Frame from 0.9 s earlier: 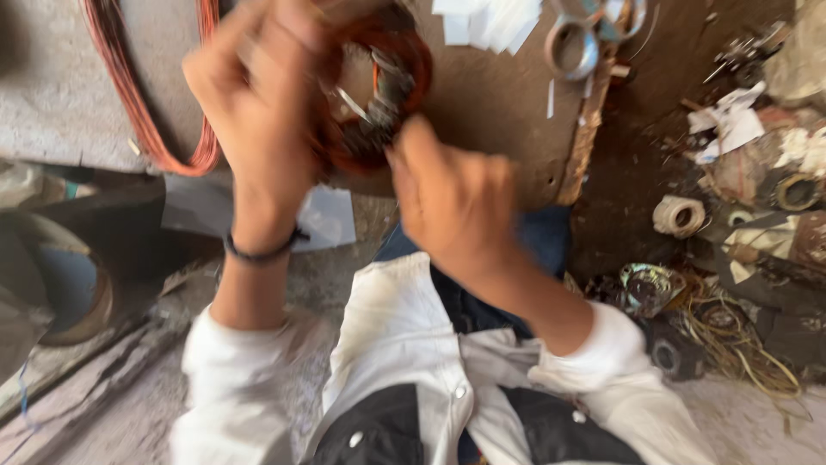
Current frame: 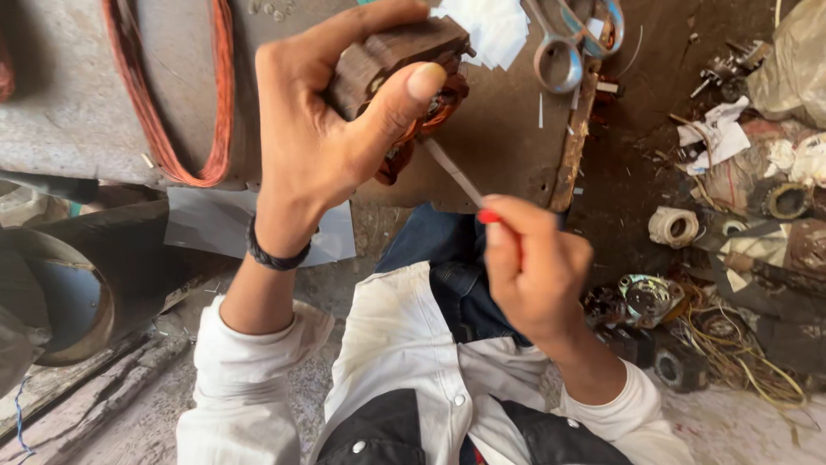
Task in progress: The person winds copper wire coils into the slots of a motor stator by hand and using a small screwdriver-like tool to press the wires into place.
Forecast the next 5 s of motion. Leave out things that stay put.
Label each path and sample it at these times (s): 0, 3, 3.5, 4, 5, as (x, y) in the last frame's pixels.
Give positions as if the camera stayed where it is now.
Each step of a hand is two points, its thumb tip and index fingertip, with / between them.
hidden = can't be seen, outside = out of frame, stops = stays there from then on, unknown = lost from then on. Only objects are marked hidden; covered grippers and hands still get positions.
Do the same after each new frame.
motor stator with copper windings: (400, 84) (390, 128) stops
right hand: (496, 217)/(499, 196) (519, 119)/(517, 110) (537, 119)/(536, 110) (533, 120)/(532, 112) (546, 353)/(532, 307)

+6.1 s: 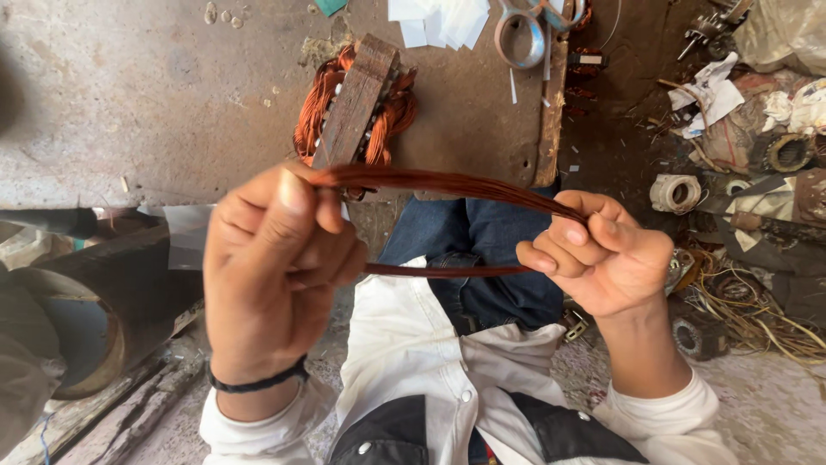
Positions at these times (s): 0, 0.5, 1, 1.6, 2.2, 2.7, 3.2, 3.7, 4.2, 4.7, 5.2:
long looped copper wire coil: (439, 220) (503, 229) (531, 262) (522, 314) (521, 317) (494, 326) (473, 291) (482, 288) (480, 286) (475, 284) (484, 305)
left hand: (283, 181)/(325, 230) (366, 203)/(406, 236) (464, 300)/(465, 300) (503, 442)/(509, 424) (502, 447)/(508, 425) (511, 427)/(514, 377) (496, 392)/(519, 366) (497, 381)/(524, 356) (492, 373)/(518, 349) (488, 355)/(513, 341) (493, 368)/(514, 339)
right hand: (611, 229)/(567, 215) (452, 306)/(578, 234) (585, 283)/(669, 141) (578, 208)/(577, 178) (543, 182)/(538, 159) (637, 193)/(626, 173) (540, 235)/(537, 225) (601, 209)/(572, 190) (608, 209)/(586, 189) (580, 199)/(585, 184) (467, 273)/(464, 256)

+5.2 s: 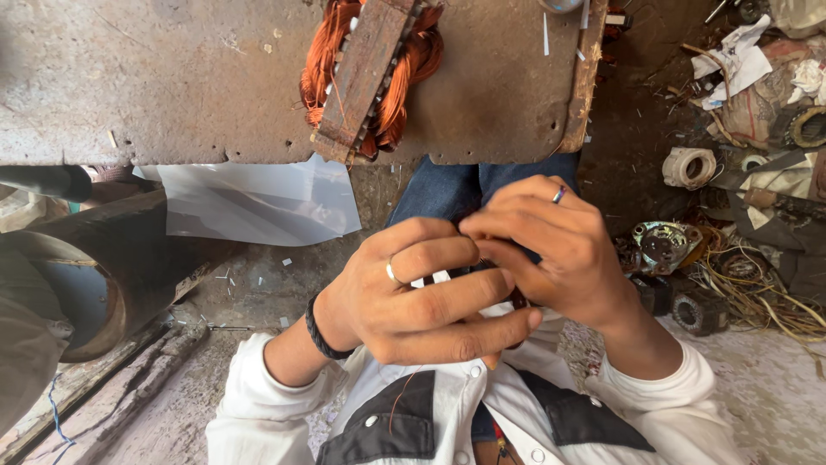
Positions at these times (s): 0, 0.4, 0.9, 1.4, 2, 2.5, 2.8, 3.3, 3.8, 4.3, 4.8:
long looped copper wire coil: (497, 278) (480, 263) (494, 251) (511, 203) (509, 223) (505, 237) (505, 223) (481, 249) (489, 239) (536, 243) (611, 166)
left hand: (510, 342)/(534, 314) (511, 327)/(528, 284) (518, 301)/(541, 233) (412, 211)/(401, 107) (421, 211)/(437, 241) (418, 220)/(446, 231) (452, 235)/(468, 241) (476, 261)/(464, 256) (381, 211)/(395, 245) (380, 237)/(409, 228) (342, 177)/(250, 45)
right hand: (480, 244)/(479, 226) (544, 229)/(547, 220) (554, 251)/(568, 190) (707, 229)/(660, 218) (587, 292)/(613, 192) (498, 235)/(558, 164) (487, 311)/(544, 168) (491, 269)/(500, 255) (609, 234)/(560, 221) (555, 216)/(616, 170) (599, 184)/(684, 155)

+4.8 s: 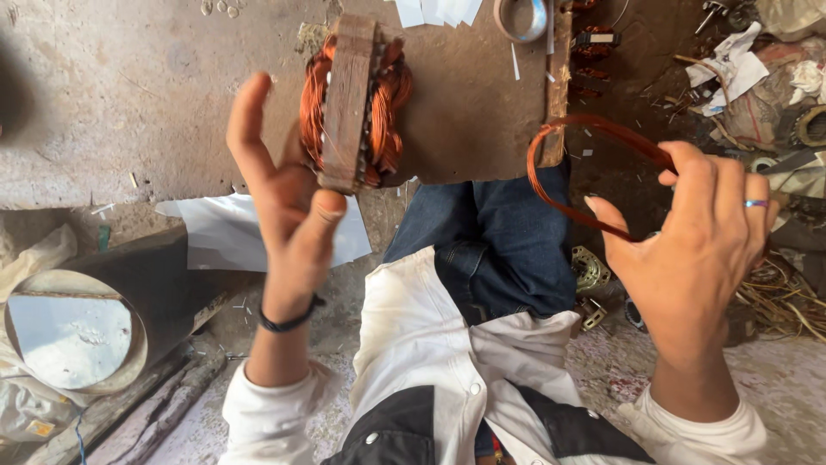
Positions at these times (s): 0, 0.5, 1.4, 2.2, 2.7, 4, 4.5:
motor stator with copper windings: (351, 106) (362, 124) (362, 124) (357, 141) (358, 142) (354, 146) (351, 147)
long looped copper wire coil: (600, 177) (497, 138) (486, 110) (427, 140) (424, 147) (429, 124) (428, 122)
left hand: (336, 201)/(253, 89) (268, 205)/(260, 165) (302, 165)/(311, 155) (323, 152)/(319, 136) (338, 137)/(325, 129) (326, 140)/(301, 157) (329, 139)/(300, 159)
right hand: (590, 194)/(669, 162) (487, 180)/(568, 116) (427, 170)/(429, 140) (419, 138)/(413, 119) (413, 136)/(412, 124) (411, 127)/(412, 115) (406, 128)/(415, 134)

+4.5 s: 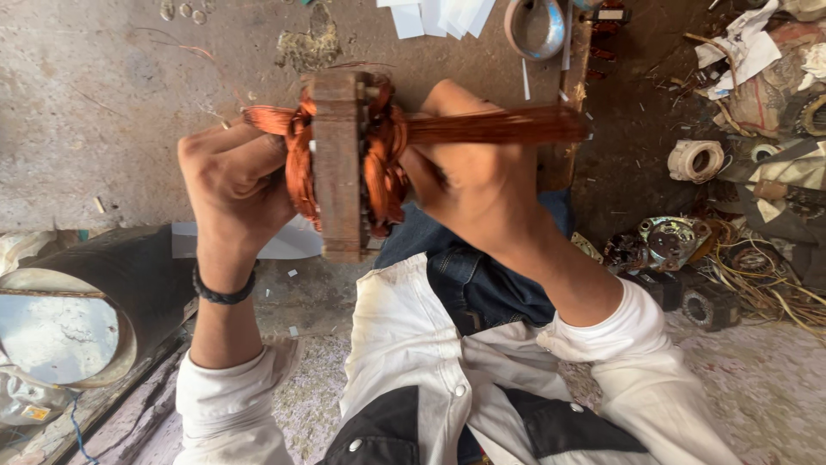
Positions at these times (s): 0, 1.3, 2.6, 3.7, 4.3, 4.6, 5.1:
motor stator with copper windings: (342, 161) (344, 157) (313, 136) (343, 124) (323, 120) (326, 119) (335, 125)
long looped copper wire coil: (426, 129) (431, 132) (446, 146) (439, 142) (439, 116) (436, 118) (434, 122)
left hand: (317, 144)/(286, 166) (337, 184)/(326, 157) (367, 229)/(328, 160) (382, 226)/(329, 130) (366, 211)/(320, 144) (374, 221)/(323, 142) (382, 216)/(329, 131)
right hand: (402, 139)/(412, 146) (405, 145)/(406, 141) (517, 190)/(504, 178) (455, 190)/(438, 178) (395, 133)/(397, 121) stops

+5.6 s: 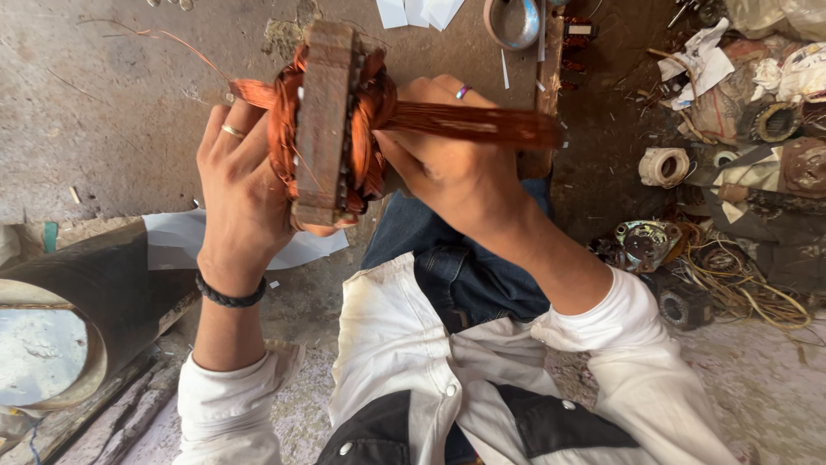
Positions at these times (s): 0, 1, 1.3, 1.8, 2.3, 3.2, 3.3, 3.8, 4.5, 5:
motor stator with copper windings: (328, 123) (322, 138) (321, 141) (321, 139) (328, 135) (336, 128) (336, 127) (340, 140) stops
long looped copper wire coil: (419, 118) (417, 106) (417, 103) (411, 106) (408, 143) (395, 167) (397, 189) (399, 200) (398, 201) (405, 204)
left hand: (370, 199)/(319, 122) (345, 175)/(279, 90) (329, 174)/(278, 96) (330, 168)/(306, 107) (345, 205)/(287, 133) (241, 115)/(235, 76) (254, 124)/(263, 99) (273, 156)/(275, 156) (291, 153)/(318, 130) (297, 155)/(332, 118)
right hand: (383, 131)/(385, 122) (407, 112)/(398, 102) (400, 112)/(397, 95) (391, 118)/(393, 107) (401, 178)/(382, 165) (428, 125)/(419, 124) (419, 129)/(414, 129) (397, 158)/(393, 149) (386, 159)/(387, 150) (390, 151)/(386, 143)

